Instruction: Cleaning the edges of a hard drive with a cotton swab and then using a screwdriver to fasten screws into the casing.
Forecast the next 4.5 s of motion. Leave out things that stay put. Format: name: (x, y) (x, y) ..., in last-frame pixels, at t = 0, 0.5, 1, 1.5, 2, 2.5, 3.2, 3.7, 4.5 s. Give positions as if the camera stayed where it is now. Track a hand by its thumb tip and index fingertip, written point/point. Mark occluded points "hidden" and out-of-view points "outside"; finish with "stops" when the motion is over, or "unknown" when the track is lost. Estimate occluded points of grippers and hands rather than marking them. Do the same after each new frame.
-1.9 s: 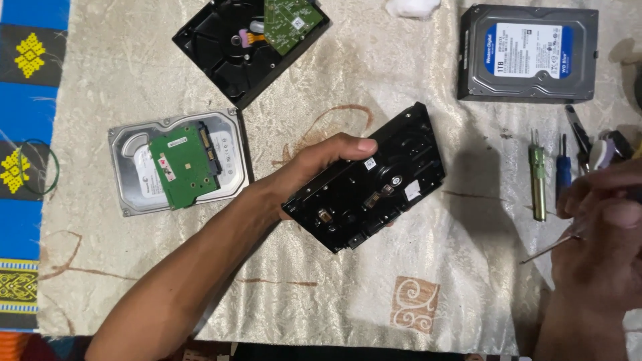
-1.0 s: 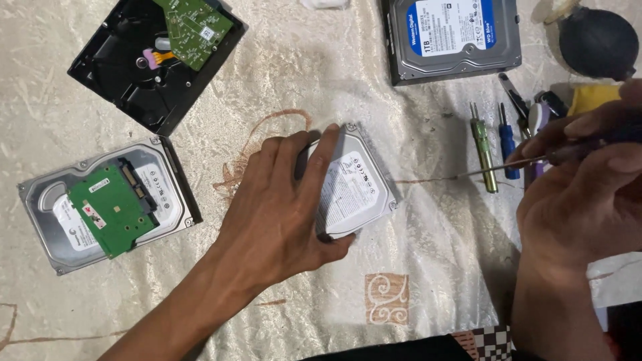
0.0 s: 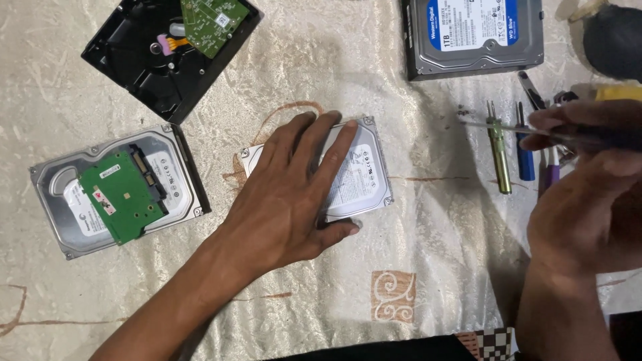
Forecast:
screwdriver with dark blue handle: (557, 134) (510, 162) (519, 133) (527, 105) (528, 102) (528, 104) (514, 111) (533, 103) (474, 189)
left hand: (351, 232)/(350, 125) (361, 220)/(358, 126) (359, 218)/(357, 125) (357, 219)/(357, 127) (358, 219)/(356, 128) (359, 218)/(356, 127) (357, 219)/(354, 124) (357, 219)/(352, 125) (319, 246)/(316, 104)
right hand: (629, 153)/(572, 119) (490, 142)/(467, 134) (512, 132)/(488, 101) (493, 102)/(471, 99) (502, 112)/(475, 97) (497, 109)/(473, 99) (471, 115)/(458, 104) (469, 103)/(475, 101) (459, 192)/(459, 168)

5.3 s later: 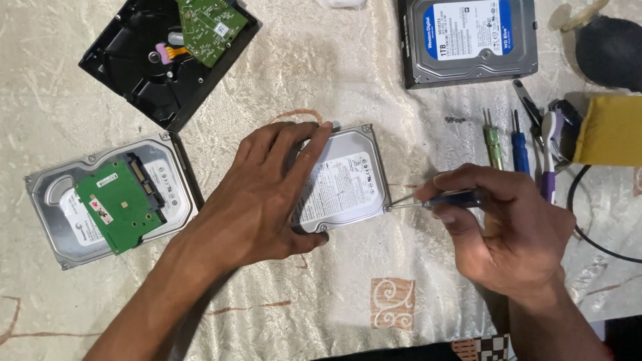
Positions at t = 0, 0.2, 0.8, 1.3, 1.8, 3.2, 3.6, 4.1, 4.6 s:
silver and black hard drive with white label: (316, 185) (316, 185) (321, 185) (312, 200) (310, 194) (309, 185) stops
screwdriver with dark blue handle: (441, 202) (442, 205) (442, 212) (442, 220) (434, 219) (567, 177) (622, 157) (506, 132) (535, 131)
left hand: (321, 243)/(328, 127) (320, 243)/(329, 127) (348, 239)/(348, 132) (433, 226)/(414, 214) (416, 216)/(410, 203) (378, 215)/(413, 194) (394, 211)/(390, 206) (488, 148)/(481, 136) (490, 151)/(491, 141)
right hand: (432, 203)/(441, 182) (427, 201)/(436, 187) (440, 261)/(402, 253) (413, 220)/(431, 185) (399, 218)/(427, 183) (553, 158)/(576, 152) (598, 133)/(610, 140) (494, 145)/(505, 141) (507, 142)/(546, 125)

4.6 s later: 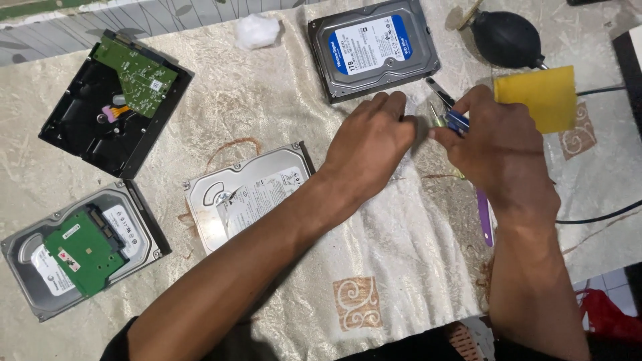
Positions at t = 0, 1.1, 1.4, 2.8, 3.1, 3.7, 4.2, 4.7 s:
silver and black hard drive with white label: (253, 199) (291, 223) (291, 223) (293, 223) (293, 223) (283, 233) stops
screwdriver with dark blue handle: (455, 120) (361, 155) (353, 153) (324, 171) (326, 165) (299, 185) (322, 176) (333, 157)
left hand: (412, 145)/(410, 136) (313, 264)/(296, 173) (313, 264)/(296, 174) (317, 271)/(300, 175) (317, 270)/(301, 175) (326, 177)/(330, 172) (338, 175)/(325, 171) (336, 174)/(338, 176)
right hand: (434, 135)/(464, 114) (358, 156)/(375, 130) (352, 154)/(368, 127) (315, 169)/(322, 151) (318, 163)/(322, 149) (318, 186)/(291, 173) (339, 169)/(311, 160) (326, 166)/(319, 124)

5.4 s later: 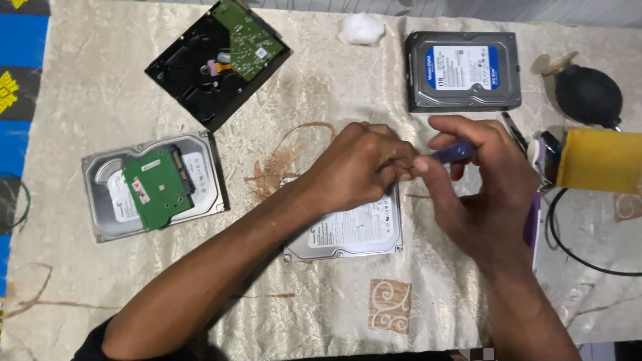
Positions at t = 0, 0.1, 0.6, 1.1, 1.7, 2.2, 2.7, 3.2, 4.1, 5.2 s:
silver and black hard drive with white label: (343, 217) (347, 218) (350, 219) (352, 198) (348, 190) (368, 189) stops
screwdriver with dark blue handle: (441, 156) (437, 153) (431, 155) (430, 138) (429, 135) (550, 128) (574, 124) (570, 126) (580, 123) (593, 122)
left hand: (411, 171)/(415, 170) (410, 171)/(399, 173) (403, 194)/(398, 162) (370, 253)/(390, 145) (380, 156)/(406, 154) (387, 156)/(394, 169) (401, 171)/(413, 160) (409, 160)/(417, 166) (414, 168)/(423, 163) (375, 156)/(385, 134)
right hand: (423, 152)/(438, 127) (417, 154)/(439, 133) (403, 153)/(433, 144) (404, 139)/(427, 131) (431, 143)/(433, 109) (575, 123)/(605, 94) (593, 118)/(626, 90) (588, 125)/(622, 94) (599, 119)/(637, 92) (617, 124)/(623, 108)

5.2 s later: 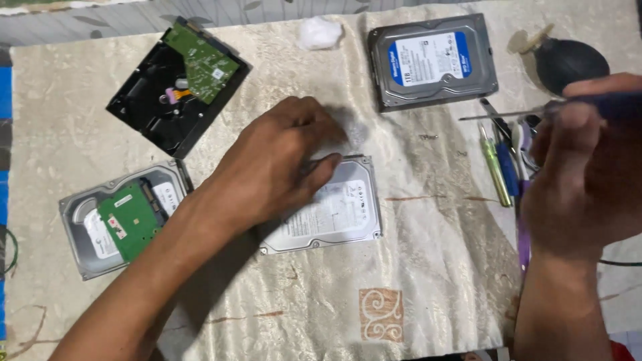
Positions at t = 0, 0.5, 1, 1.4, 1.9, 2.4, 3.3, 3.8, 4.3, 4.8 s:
silver and black hard drive with white label: (321, 208) (309, 205) (298, 206) (289, 205) (292, 208) (291, 215) (301, 212) (321, 205) stops
screwdriver with dark blue handle: (557, 108) (357, 131) (302, 137) (294, 145) (283, 152) (289, 150) (304, 143) (507, 100) (624, 107) (628, 108)
left hand: (338, 166)/(347, 142) (318, 253)/(304, 140) (298, 205)/(301, 162) (279, 182)/(293, 156) (313, 171)/(317, 151) (316, 169)/(291, 167) (312, 165)/(299, 137) (307, 169)/(306, 163) (399, 153)/(389, 148) (479, 175)/(475, 159)
right hand: (578, 109)/(588, 89) (357, 130)/(372, 95) (302, 140)/(306, 104) (293, 151)/(292, 120) (288, 148)/(277, 133) (274, 171)/(279, 133) (283, 160)/(281, 121) (488, 96)/(529, 58) (611, 93)/outside (606, 92)/outside

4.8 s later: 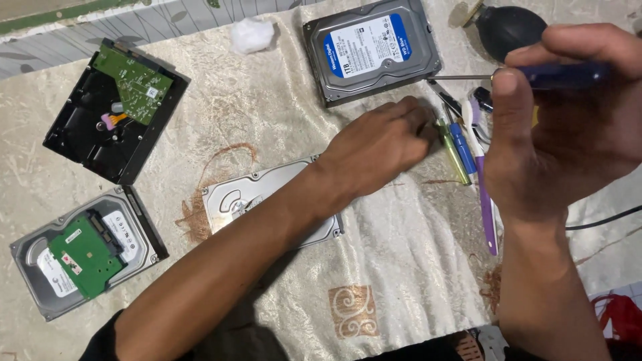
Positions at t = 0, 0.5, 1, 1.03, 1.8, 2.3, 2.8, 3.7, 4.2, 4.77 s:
silver and black hard drive with white label: (269, 201) (269, 201) (271, 202) (271, 201) (273, 200) (275, 200) (274, 195) (268, 188) (268, 185) (243, 195)
screwdriver with dark blue handle: (532, 76) (427, 135) (301, 227) (302, 225) (302, 229) (289, 238) (269, 233) (250, 230) (226, 239) (232, 237)
left hand: (430, 158)/(425, 142) (242, 212)/(266, 145) (267, 261)/(247, 168) (268, 261)/(248, 167) (269, 265)/(250, 164) (271, 264)/(252, 164) (266, 255)/(247, 158) (263, 247)/(238, 152) (267, 244)/(240, 153) (276, 241)/(254, 233)
right hand: (507, 62)/(554, 37) (435, 124)/(476, 82) (306, 237)/(299, 207) (307, 234)/(302, 207) (307, 229)/(297, 217) (301, 249)/(291, 235) (270, 237)/(271, 218) (246, 250)/(246, 214) (262, 255)/(244, 255) (231, 249)/(230, 216)

